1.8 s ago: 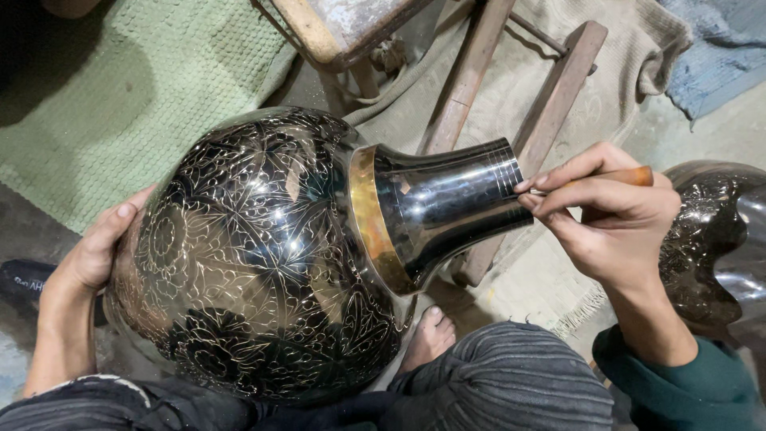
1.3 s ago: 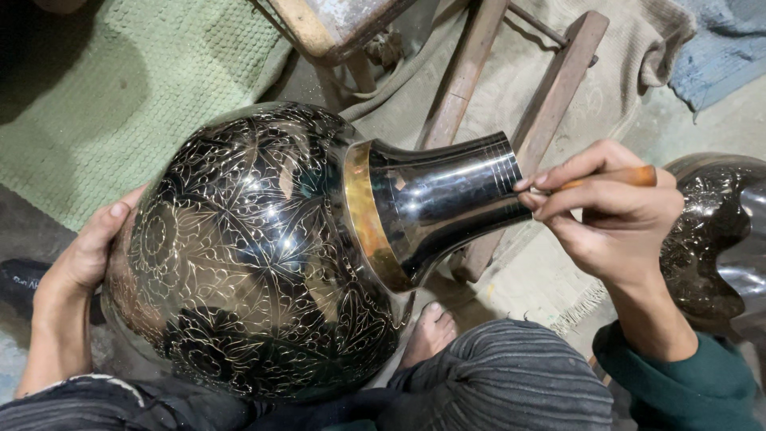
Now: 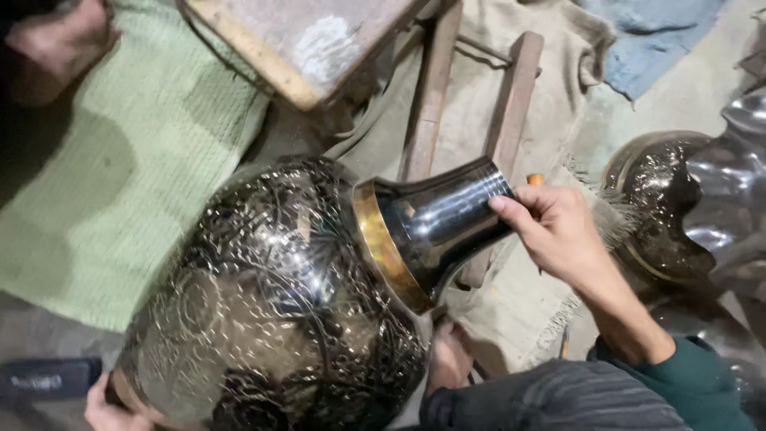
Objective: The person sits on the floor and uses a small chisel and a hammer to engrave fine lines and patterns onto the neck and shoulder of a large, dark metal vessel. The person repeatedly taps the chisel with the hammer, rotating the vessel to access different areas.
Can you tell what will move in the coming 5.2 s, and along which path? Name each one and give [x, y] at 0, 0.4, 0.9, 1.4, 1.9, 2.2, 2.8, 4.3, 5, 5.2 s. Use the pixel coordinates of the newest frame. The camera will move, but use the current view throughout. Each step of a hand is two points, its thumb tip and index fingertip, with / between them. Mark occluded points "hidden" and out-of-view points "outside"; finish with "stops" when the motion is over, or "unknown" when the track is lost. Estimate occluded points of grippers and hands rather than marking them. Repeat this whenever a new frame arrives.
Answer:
large dark engraved metal vase with gold band: [287, 293] [323, 248] [589, 242] [613, 314] [522, 281] [534, 266] [537, 313] [591, 362] [586, 350] [601, 348]
small engraving chisel with orange handle: [537, 210] [759, 260] hidden hidden hidden hidden outside outside outside outside
left hand: [109, 373]/[93, 352] [142, 283]/[123, 271] outside outside [644, 31]/outside [614, 51]/outside [601, 188]/[622, 111] [478, 317]/[622, 220] [472, 309]/[629, 207] [471, 312]/[620, 214]
right hand: [498, 199]/[496, 211] [715, 259]/[690, 275] outside/[678, 424] [423, 324]/[418, 306] [446, 363]/[432, 352] [461, 406]/[438, 400] outside outside outside outside

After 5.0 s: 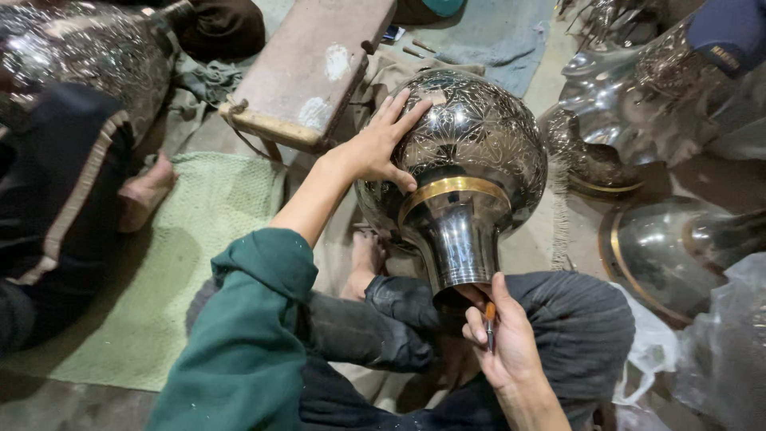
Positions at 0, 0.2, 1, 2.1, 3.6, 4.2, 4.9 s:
large dark engraved metal vase with gold band: [457, 162] [462, 158] [452, 160] [456, 188] [450, 190] stops
small engraving chisel with orange handle: [490, 323] [492, 316] [502, 293] hidden [507, 243] stops
left hand: [413, 195]/[430, 98] [413, 196]/[429, 102] [421, 200]/[427, 114] [421, 294]/[445, 297] [410, 318]/[441, 328] [410, 312]/[441, 319] [410, 312]/[442, 319]
right hand: [498, 283]/[473, 292] [475, 300]/[464, 319] [486, 311]/[484, 290] [475, 352]/[469, 342] [475, 244]/[483, 230] [468, 242]/[472, 237] [467, 243]/[471, 239]

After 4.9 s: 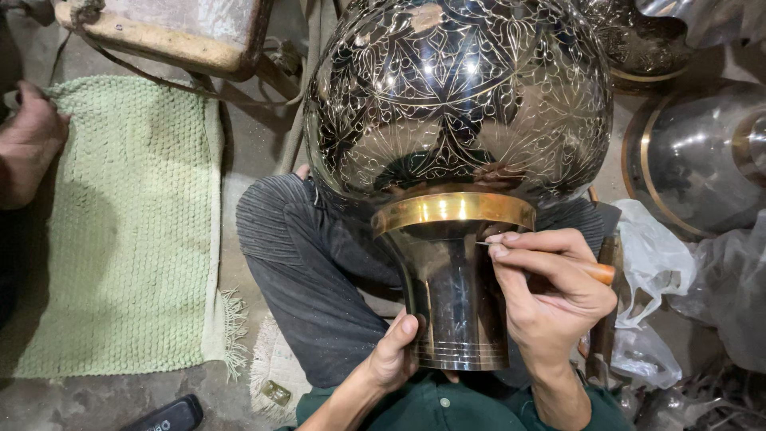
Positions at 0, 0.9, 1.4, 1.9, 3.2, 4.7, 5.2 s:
large dark engraved metal vase with gold band: [457, 126] [456, 127] [457, 127] [456, 127] [456, 125] [458, 125] [426, 116]
small engraving chisel with orange handle: [551, 260] [549, 263] [548, 268] [547, 272] [548, 307] [603, 328] [613, 257]
left hand: [410, 317]/[448, 299] [411, 317]/[451, 299] [410, 316]/[448, 295] [409, 314]/[444, 292] [410, 312]/[450, 296] [406, 309]/[444, 306] [361, 304]/[387, 284]
right hand: [493, 249]/[501, 249] [493, 255]/[501, 253] [494, 263]/[499, 262] [492, 267]/[498, 266] [498, 309]/[503, 311] [561, 338]/[572, 337] [600, 261]/[603, 244]

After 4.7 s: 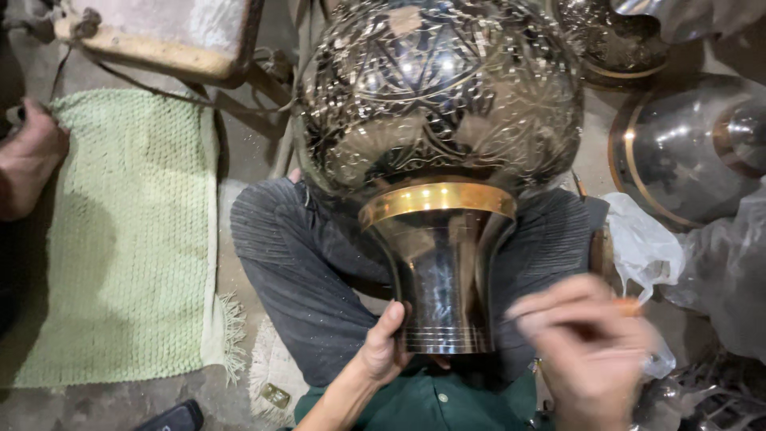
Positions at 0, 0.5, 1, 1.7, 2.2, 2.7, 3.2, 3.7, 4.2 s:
large dark engraved metal vase with gold band: [439, 126] [411, 119] [394, 127] [413, 119] [443, 126] [436, 136] [414, 150] [414, 150] [416, 131]
small engraving chisel with orange handle: [580, 311] [599, 253] hidden hidden hidden hidden hidden hidden hidden
black metal divider compass: hidden hidden hidden hidden hidden hidden [626, 318] [540, 369] [530, 254]
left hand: [397, 306]/[435, 303] [354, 304]/[380, 285] [335, 309]/[362, 291] [353, 302]/[377, 273] [399, 300]/[373, 256] [396, 297]/[378, 268] [437, 337]/[414, 302] [475, 379]/[467, 357] [462, 314]/[459, 261]
right hand: [542, 323]/[552, 321] [588, 257]/[590, 240] [518, 221]/[521, 201] [526, 280]/[525, 262] [541, 249]/[532, 241] [583, 260]/[592, 258] [634, 340]/[617, 329] [532, 364]/[531, 327] [546, 263]/[549, 224]

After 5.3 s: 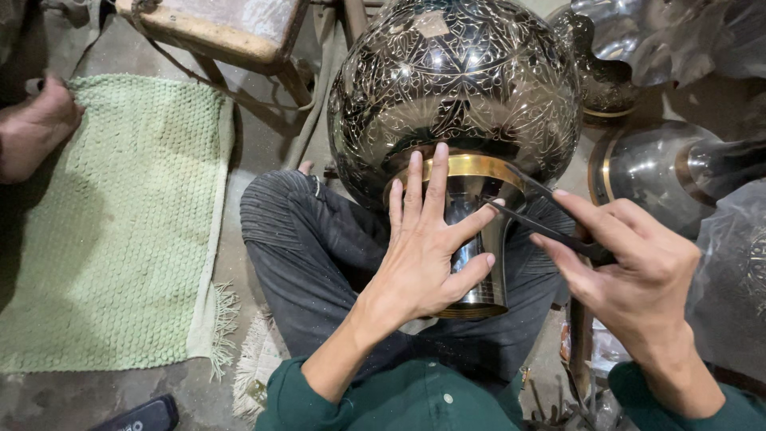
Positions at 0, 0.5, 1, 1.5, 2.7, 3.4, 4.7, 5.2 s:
black metal divider compass: [553, 221] [548, 215] [543, 206] [562, 242] [600, 204] [556, 208] [521, 223] [530, 226]
left hand: [490, 262]/[496, 210] [491, 264]/[498, 204] [487, 254]/[482, 207] [520, 253]/[512, 251] [500, 279]/[482, 226] [496, 269]/[496, 212] [478, 268]/[494, 182] [485, 269]/[502, 188]
right hand: [543, 237]/[565, 187] [540, 238]/[553, 189] [548, 237]/[538, 187] [554, 236]/[567, 220] [564, 222]/[598, 163] [541, 233]/[556, 172] [573, 221]/[525, 191] [564, 224]/[525, 192]

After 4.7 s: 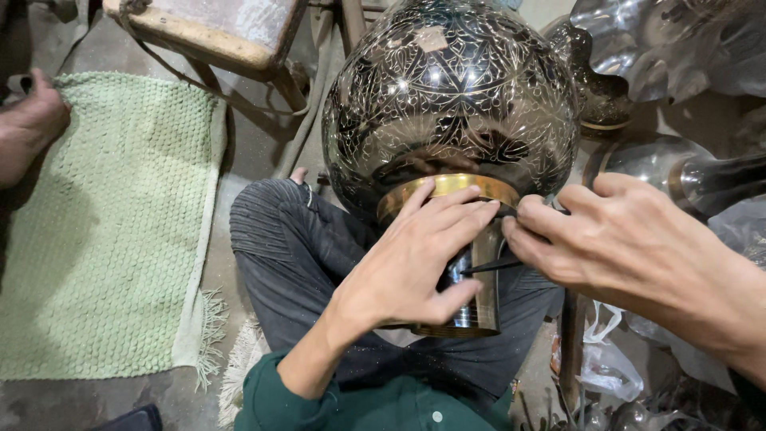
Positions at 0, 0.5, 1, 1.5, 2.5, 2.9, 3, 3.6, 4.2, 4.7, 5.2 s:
large dark engraved metal vase with gold band: [451, 126] [452, 129] [451, 128] [454, 126] [449, 128] [447, 129] [448, 129] [442, 126] [442, 128] [423, 131] [446, 124]
black metal divider compass: [515, 242] [523, 245] [521, 238] [522, 241] [524, 241] [472, 227] [471, 227] hidden hidden [500, 215] hidden
left hand: [471, 288]/[490, 202] [478, 288]/[497, 208] [470, 261]/[495, 204] [457, 278]/[490, 211] [433, 259]/[457, 175] [396, 244]/[403, 214] [399, 247]/[408, 218] [404, 258]/[405, 218] [396, 256]/[389, 224] [437, 281]/[403, 257] [432, 282]/[437, 259]
right hand: [566, 242]/[520, 210] [557, 245]/[519, 211] [552, 246]/[521, 214] [530, 266]/[538, 223] [520, 274]/[543, 238] [498, 245]/[509, 225] [504, 237]/[512, 222] [509, 232]/[503, 211] [511, 230]/[501, 205] [550, 237]/[472, 210] [547, 204]/[479, 202]

